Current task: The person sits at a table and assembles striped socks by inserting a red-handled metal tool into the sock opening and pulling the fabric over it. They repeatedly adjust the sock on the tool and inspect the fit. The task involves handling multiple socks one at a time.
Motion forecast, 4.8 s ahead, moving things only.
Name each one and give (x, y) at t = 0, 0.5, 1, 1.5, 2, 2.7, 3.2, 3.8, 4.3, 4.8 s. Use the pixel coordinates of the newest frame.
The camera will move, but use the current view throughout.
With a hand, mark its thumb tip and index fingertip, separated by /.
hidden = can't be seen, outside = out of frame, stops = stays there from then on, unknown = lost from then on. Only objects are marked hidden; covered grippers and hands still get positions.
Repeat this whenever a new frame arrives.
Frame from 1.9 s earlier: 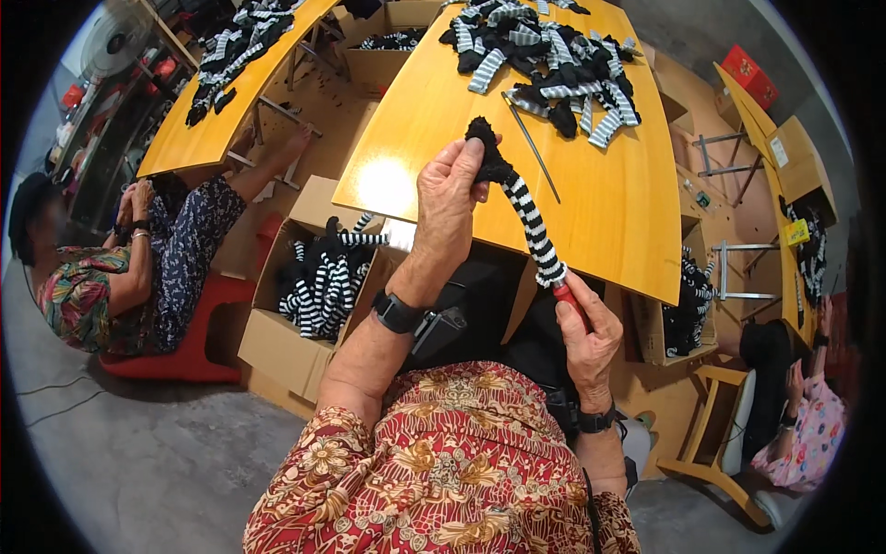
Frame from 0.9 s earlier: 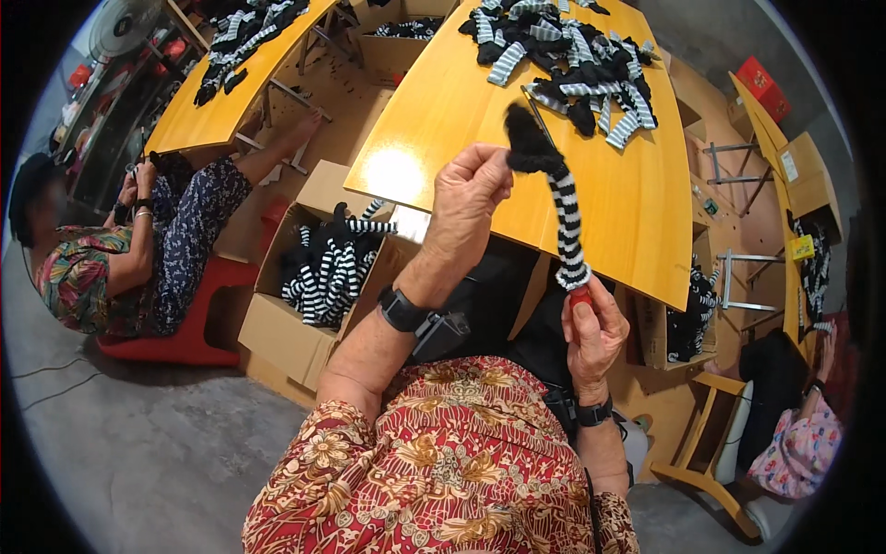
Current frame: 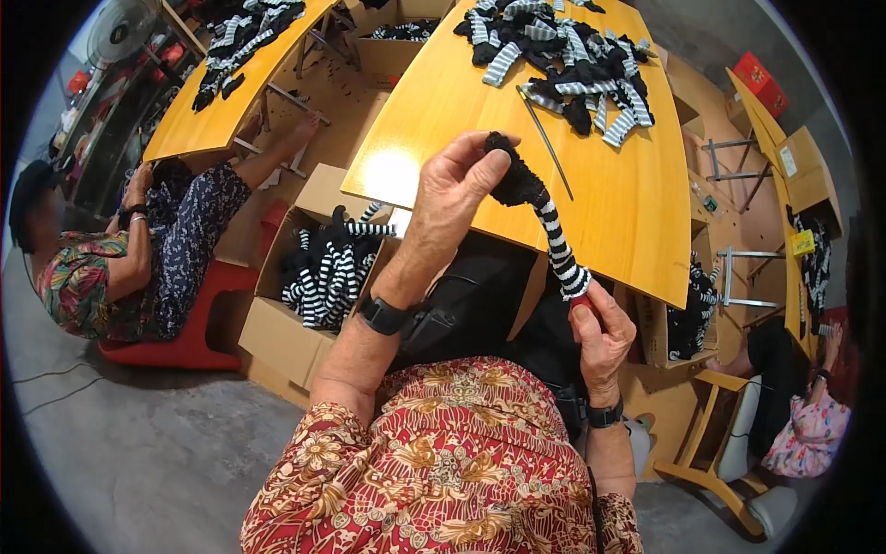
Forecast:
black and white striped sock: (544, 208) (555, 203) (560, 198) (520, 185) (527, 200) (540, 202) (526, 204) stops
red-handled metal tool: (581, 305) (575, 302) (588, 295) (562, 299) (568, 297) (557, 285) (566, 295) (565, 291) (549, 295) (552, 285)
left hand: (504, 156)/(515, 143) (523, 154)/(528, 143) (537, 156)/(552, 167) (484, 132)/(501, 124) (495, 145)/(510, 130) (523, 167)/(541, 165) (485, 156)/(493, 152) (496, 156)/(501, 155) (485, 150)/(488, 154) (494, 162)/(493, 170)
right hand: (579, 308)/(582, 282) (574, 309)/(577, 278) (586, 300)/(589, 272) (553, 313)/(565, 268) (562, 309)/(567, 277) (551, 289)/(560, 265) (561, 302)/(566, 275) (563, 296)/(567, 272) (545, 302)/(553, 274) (548, 291)/(553, 262)

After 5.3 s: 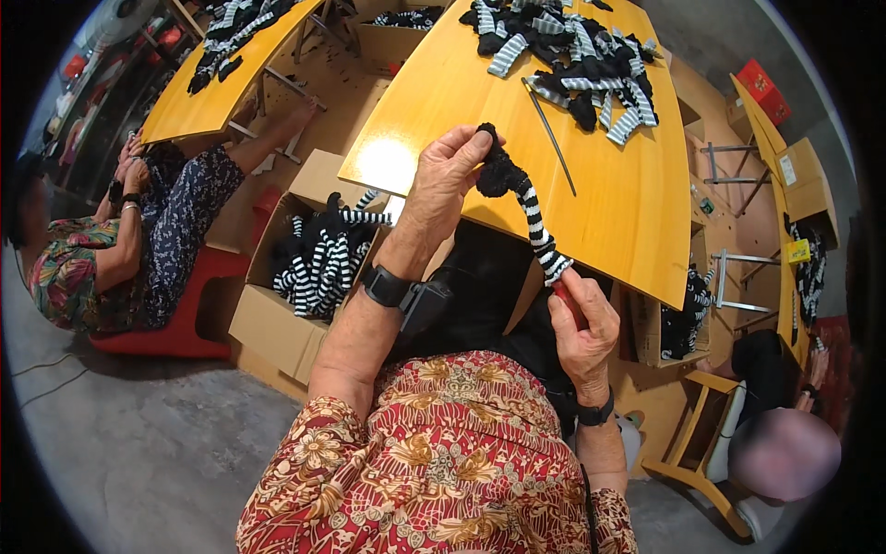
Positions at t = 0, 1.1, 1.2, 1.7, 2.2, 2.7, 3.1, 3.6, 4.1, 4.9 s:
black and white striped sock: (527, 198) (534, 195) (534, 197) (533, 195) (547, 196) (520, 199) (526, 216) (525, 218) (532, 201) (526, 215)
left hand: (480, 135)/(493, 132) (489, 157)/(492, 142) (491, 156)/(492, 143) (502, 174)/(504, 166) (517, 182)/(528, 187) (493, 159)/(498, 153) (503, 181)/(510, 181) (506, 172)/(510, 185) (496, 170)/(495, 161) (504, 180)/(505, 181)
right hand: (557, 298)/(564, 269) (564, 300)/(571, 274) (567, 300)/(573, 274) (573, 303)/(577, 275) (570, 307)/(580, 282) (568, 309)/(573, 287) (566, 320)/(566, 290) stops

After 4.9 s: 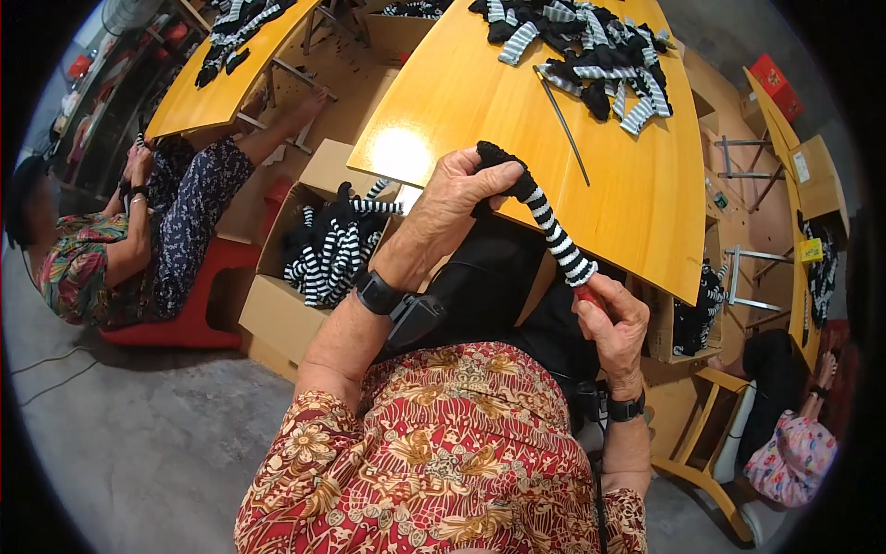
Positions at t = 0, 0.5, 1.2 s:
left hand: (516, 168)/(517, 169) (519, 164)/(522, 169) (514, 156)/(519, 150)

